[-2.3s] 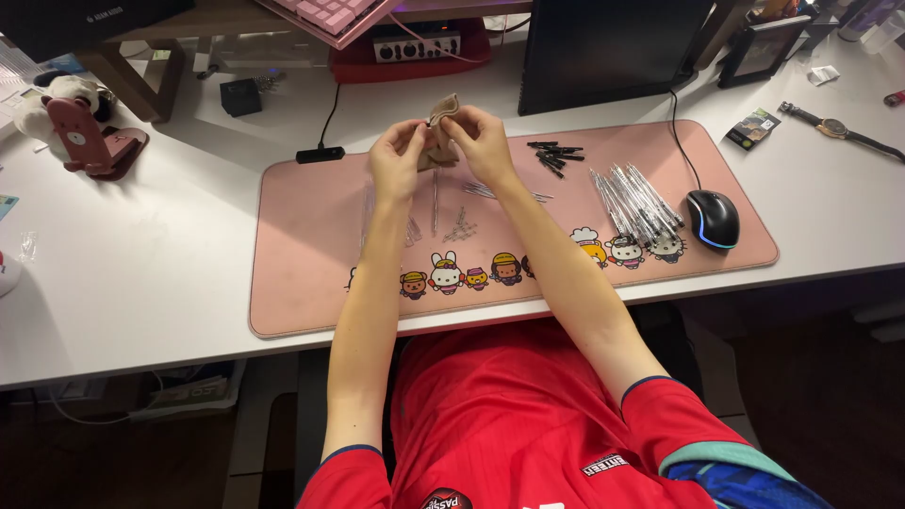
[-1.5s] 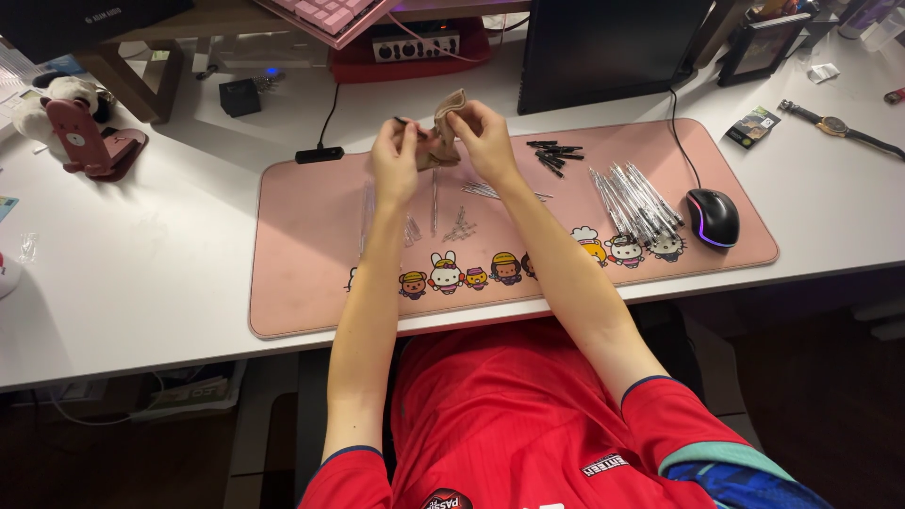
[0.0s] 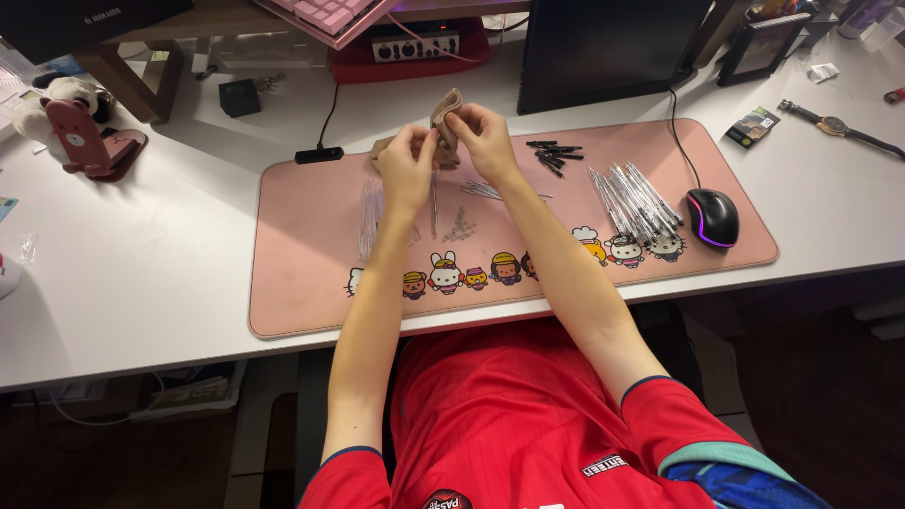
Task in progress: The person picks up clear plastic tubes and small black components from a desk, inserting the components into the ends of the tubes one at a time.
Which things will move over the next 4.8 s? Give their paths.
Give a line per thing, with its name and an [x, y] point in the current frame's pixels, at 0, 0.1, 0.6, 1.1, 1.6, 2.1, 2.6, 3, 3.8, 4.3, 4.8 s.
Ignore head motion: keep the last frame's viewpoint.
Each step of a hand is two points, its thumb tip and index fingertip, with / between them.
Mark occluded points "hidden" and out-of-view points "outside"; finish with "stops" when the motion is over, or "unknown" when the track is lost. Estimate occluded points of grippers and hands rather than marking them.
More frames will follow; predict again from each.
small black pen component: hidden hidden hidden [429, 129] hidden hidden hidden hidden hidden hidden [415, 116]
left hand: [435, 129]/[435, 140] [428, 124]/[440, 150] [433, 129]/[435, 136] [432, 128]/[439, 148] [431, 124]/[445, 148] [441, 132]/[440, 138] [435, 129]/[440, 141] [440, 131]/[441, 135] [440, 130]/[436, 130] [436, 136]/[437, 134] [406, 119]/[403, 115]

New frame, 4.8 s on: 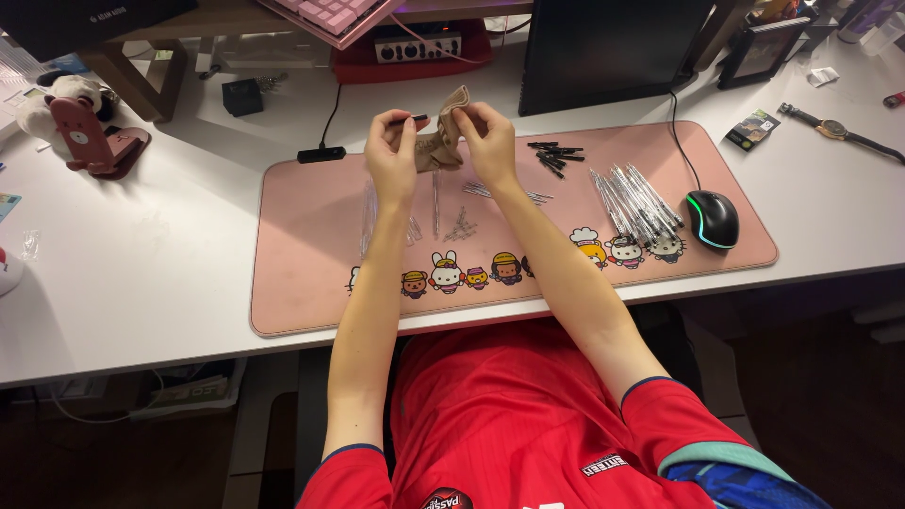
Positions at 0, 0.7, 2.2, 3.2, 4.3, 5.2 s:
left hand: [410, 120]/[407, 116] [404, 116]/[407, 106] [429, 128]/[428, 130] [433, 128]/[428, 128] [434, 130]/[429, 128] [416, 123]/[413, 124]
right hand: [454, 110]/[453, 111] [453, 110]/[451, 112] [448, 113]/[444, 121] [442, 116]/[437, 123] [440, 116]/[436, 122] [443, 102]/[440, 105]

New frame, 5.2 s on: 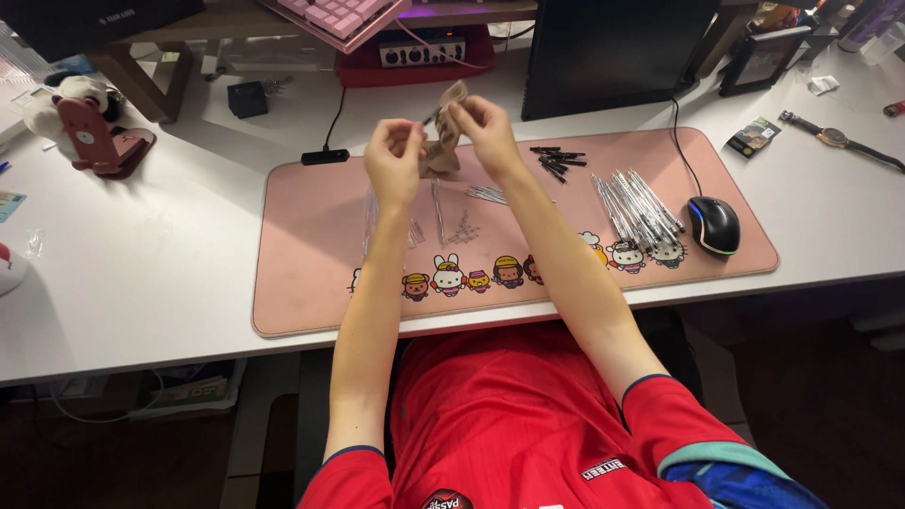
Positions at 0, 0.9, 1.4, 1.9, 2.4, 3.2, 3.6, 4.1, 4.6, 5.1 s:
tan cloth: [443, 141] [422, 143] stops
small black pen component: [430, 119] [451, 117] [502, 99] [487, 111] [492, 114] [497, 130] [494, 136] [491, 135] [476, 140] [472, 137]
clear plastic pen tube: [438, 213] [438, 213] [438, 213] [438, 213] [443, 193] [464, 193] [472, 193] [472, 193] [462, 188] [460, 184]
left hand: [421, 124]/[417, 125] [437, 129]/[429, 128] [438, 143]/[430, 145] [442, 185]/[434, 164] [442, 165]/[430, 144] [476, 156]/[477, 154] [485, 162]/[486, 162] [487, 164]/[485, 156] [478, 153]/[480, 146] [474, 148]/[475, 143]
right hand: [447, 104]/[444, 106] [429, 130]/[426, 127] [500, 114]/[495, 122] [495, 124]/[490, 121] [509, 117]/[510, 101] [511, 113]/[508, 108] [504, 115]/[502, 112] [498, 120]/[496, 112] [476, 134]/[474, 127] [474, 138]/[471, 127]

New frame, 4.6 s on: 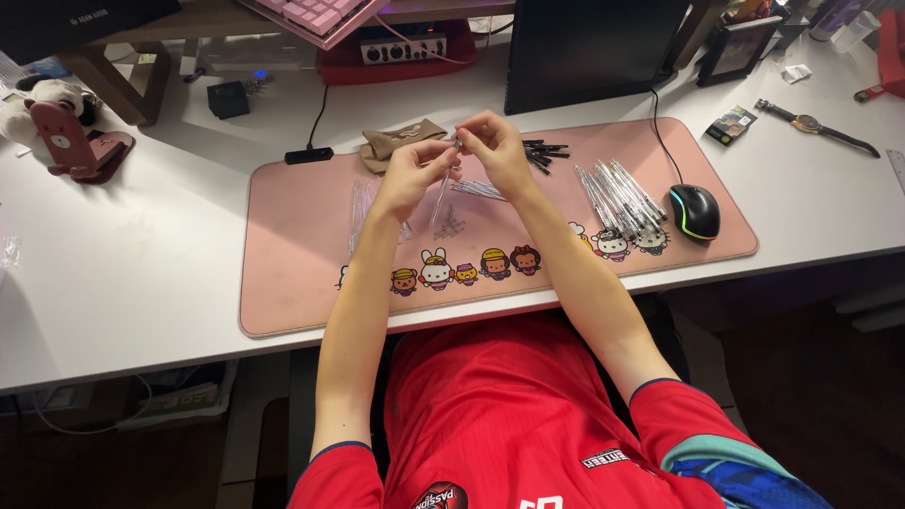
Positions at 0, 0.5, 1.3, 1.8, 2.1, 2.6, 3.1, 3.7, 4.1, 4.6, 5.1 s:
small black pen component: [457, 137] [452, 134] [465, 115] [469, 119] [470, 120] [470, 124] [432, 151] [438, 155] [442, 156] [420, 178] [421, 169]
clear plastic pen tube: [443, 184] [441, 180] [458, 156] [458, 156] [457, 154] [443, 135] [408, 128] [416, 134] [421, 137] [415, 145] [441, 151]
left hand: [459, 150]/[461, 143] [455, 145]/[456, 140] [462, 161]/[466, 163] [461, 161]/[465, 153] [460, 161]/[464, 152] [433, 138]/[436, 131] [398, 118]/[404, 114] [408, 122]/[415, 121] [414, 125]/[420, 125] [409, 126]/[420, 121] [423, 132]/[444, 141]
right hand: [457, 131]/[454, 124] [454, 135]/[451, 124] [454, 136]/[465, 103] [457, 135]/[473, 103] [461, 131]/[470, 98] [481, 112]/[481, 109] [435, 168]/[434, 141] [443, 156]/[424, 142] [447, 149]/[428, 144] [463, 130]/[443, 111] [473, 119]/[468, 119]

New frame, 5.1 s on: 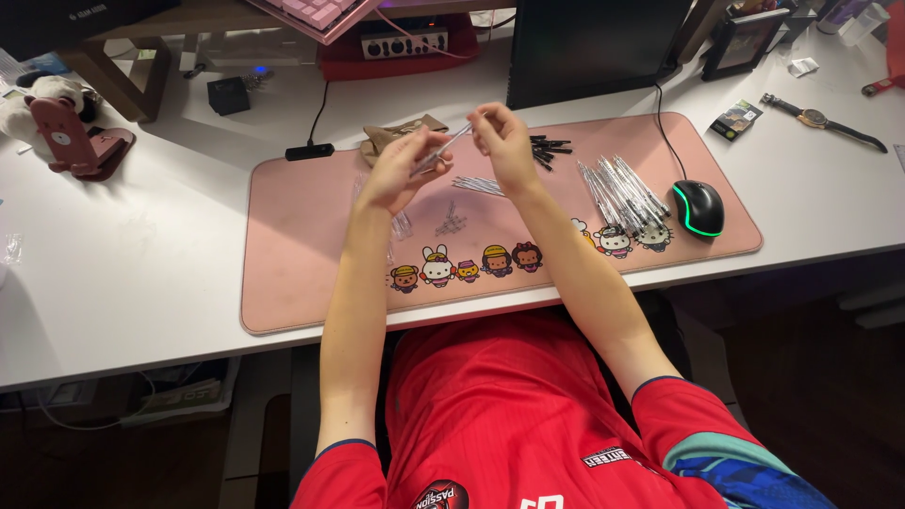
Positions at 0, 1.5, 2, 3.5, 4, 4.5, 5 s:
small black pen component: [423, 165] [474, 122] [440, 146] [455, 143] [417, 194] [418, 154] [402, 113]
clear plastic pen tube: [443, 147] [447, 136] [414, 129] [427, 130] [435, 167] [442, 139] [433, 114]
left hand: [425, 128]/[446, 137] [434, 133]/[449, 127] [400, 119]/[410, 113] [406, 121]/[420, 116] [447, 140]/[456, 137] [403, 114]/[447, 130] [402, 116]/[415, 106]
right hand: [474, 115]/[470, 115] [489, 104]/[477, 114] [452, 134]/[436, 132] [478, 125]/[430, 123] [465, 122]/[451, 122] [480, 110]/[472, 110] [480, 113]/[474, 114]

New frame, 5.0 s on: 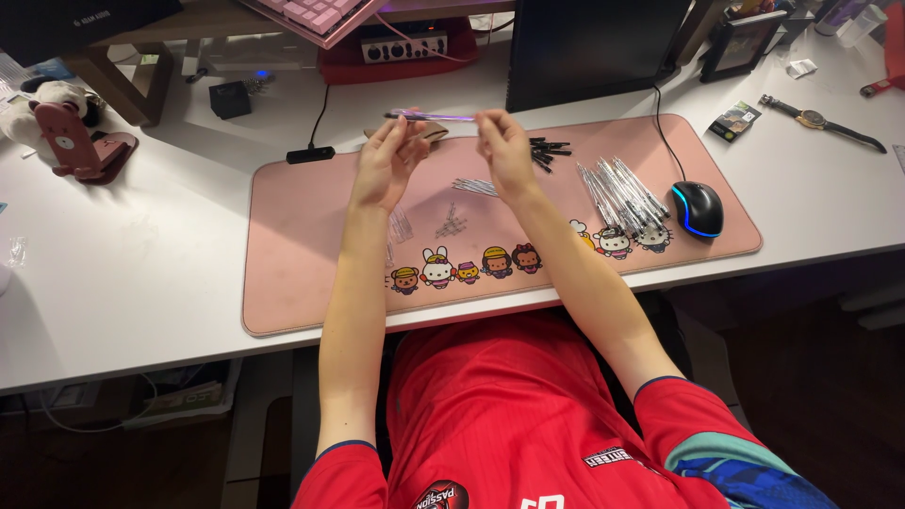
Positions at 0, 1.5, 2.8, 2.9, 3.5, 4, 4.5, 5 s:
small black pen component: [402, 116] [445, 135] [467, 126] [479, 119] [434, 132] [429, 183] [423, 124] [463, 149]
clear plastic pen tube: [433, 117] [444, 172] [444, 153] [450, 136] [411, 123] [445, 161] [449, 120] [478, 114]
left hand: [401, 119]/[415, 109] [443, 141]/[441, 111] [432, 135]/[445, 125] [403, 116]/[440, 122] [427, 130]/[432, 118] [449, 143]/[461, 160] [401, 116]/[420, 116] [457, 164]/[466, 139]
right hand: [479, 116]/[474, 117] [462, 125]/[450, 122] [461, 126]/[459, 135] [471, 118]/[469, 124] [447, 141]/[446, 135] [464, 121]/[451, 122] [486, 109]/[479, 110] [480, 110]/[473, 101]

